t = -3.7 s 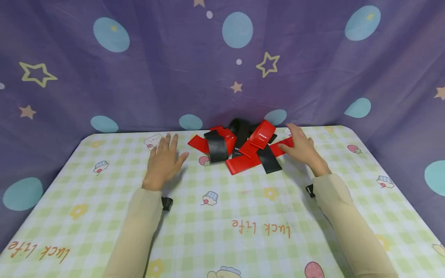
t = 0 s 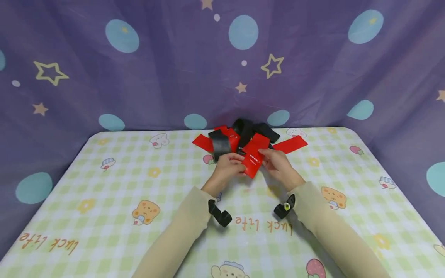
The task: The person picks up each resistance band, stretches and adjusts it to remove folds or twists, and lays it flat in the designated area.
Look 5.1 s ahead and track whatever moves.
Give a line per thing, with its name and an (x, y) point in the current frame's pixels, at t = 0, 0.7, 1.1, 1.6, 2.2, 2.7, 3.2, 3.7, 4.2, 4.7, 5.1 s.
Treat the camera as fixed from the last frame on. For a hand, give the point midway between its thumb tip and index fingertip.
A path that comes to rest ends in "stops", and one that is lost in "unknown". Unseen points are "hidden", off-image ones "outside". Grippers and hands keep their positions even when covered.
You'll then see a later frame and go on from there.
red resistance band: (256, 150) (252, 150) (250, 149) (248, 147) (237, 144) (225, 149) (220, 160) (209, 166) (195, 176) (192, 183) (185, 186)
left hand: (240, 163) (236, 173) (235, 174) (236, 171) (229, 166) (219, 172) (212, 194) (202, 206) (189, 214) (186, 225) (174, 230)
right hand: (254, 148) (255, 136) (253, 135) (249, 133) (236, 138) (224, 140) (219, 136) (211, 135) (197, 145) (192, 141) (187, 141)

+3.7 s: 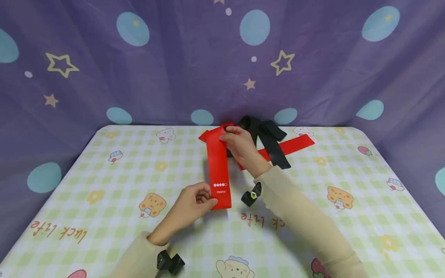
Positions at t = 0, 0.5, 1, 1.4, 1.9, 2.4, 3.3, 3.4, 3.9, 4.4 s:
red resistance band: (218, 162) (203, 172) (198, 179) (191, 181) (185, 184) (182, 186) stops
left hand: (209, 201) (196, 209) (192, 220) (180, 224) (172, 226) (167, 229) (161, 229) (163, 226) (177, 208) (199, 192)
right hand: (219, 131) (204, 141) (199, 137) (194, 137) (190, 141) (189, 144) (192, 141) (194, 142) (215, 147) (243, 148)

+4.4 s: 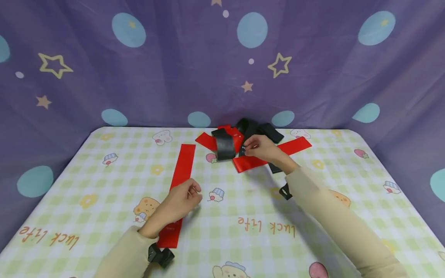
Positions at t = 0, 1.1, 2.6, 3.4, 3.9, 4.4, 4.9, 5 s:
black resistance band: (268, 133) (267, 146) (269, 148) (264, 152) (264, 146) (272, 136) (277, 133) (277, 135)
left hand: (196, 195) (244, 174) (265, 154) (258, 154) (248, 156) (245, 161) (238, 168) (234, 169)
right hand: (240, 150) (270, 170) (266, 150) (263, 129) (272, 105) (289, 89) (307, 78) (309, 80)

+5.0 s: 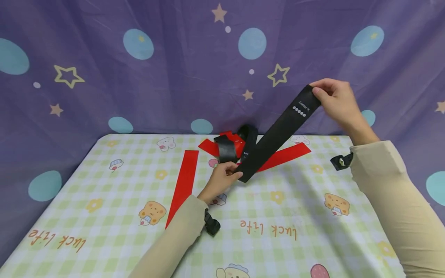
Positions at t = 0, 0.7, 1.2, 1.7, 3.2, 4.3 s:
black resistance band: (275, 136) (261, 153) (245, 165) (235, 177) (208, 193) (203, 193)
left hand: (236, 173) (210, 167) (198, 160) (190, 158) (196, 149) (199, 151)
right hand: (306, 88) (302, 131) (285, 159) (269, 180) (216, 236) (204, 243)

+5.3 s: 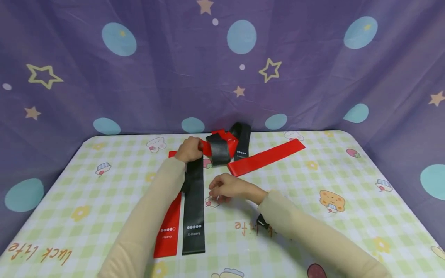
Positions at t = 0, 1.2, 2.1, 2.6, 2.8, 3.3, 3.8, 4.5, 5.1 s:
black resistance band: (219, 149) (217, 146) (221, 140) (230, 128) (235, 128) (244, 129) (248, 130) (247, 139) (253, 141)
left hand: (196, 152) (206, 154) (216, 145) (221, 146) (223, 147) (225, 150) (230, 149) (236, 152) (240, 166)
right hand: (206, 193) (218, 155) (223, 133) (232, 119) (239, 118) (251, 119) (253, 125) (246, 133) (253, 126)

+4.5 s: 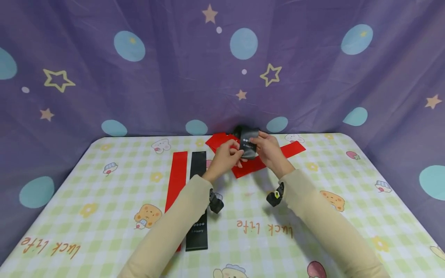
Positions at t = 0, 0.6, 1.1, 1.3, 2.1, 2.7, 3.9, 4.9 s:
black resistance band: (249, 141) (254, 142) (256, 151) (256, 155) (251, 175) (234, 183) (216, 193) (216, 193)
left hand: (238, 152) (242, 166) (244, 181) (244, 188) (242, 216) (230, 225) (213, 245) (212, 248)
right hand: (247, 134) (254, 128) (257, 125) (259, 126) (253, 126) (233, 135) (212, 150) (213, 152)

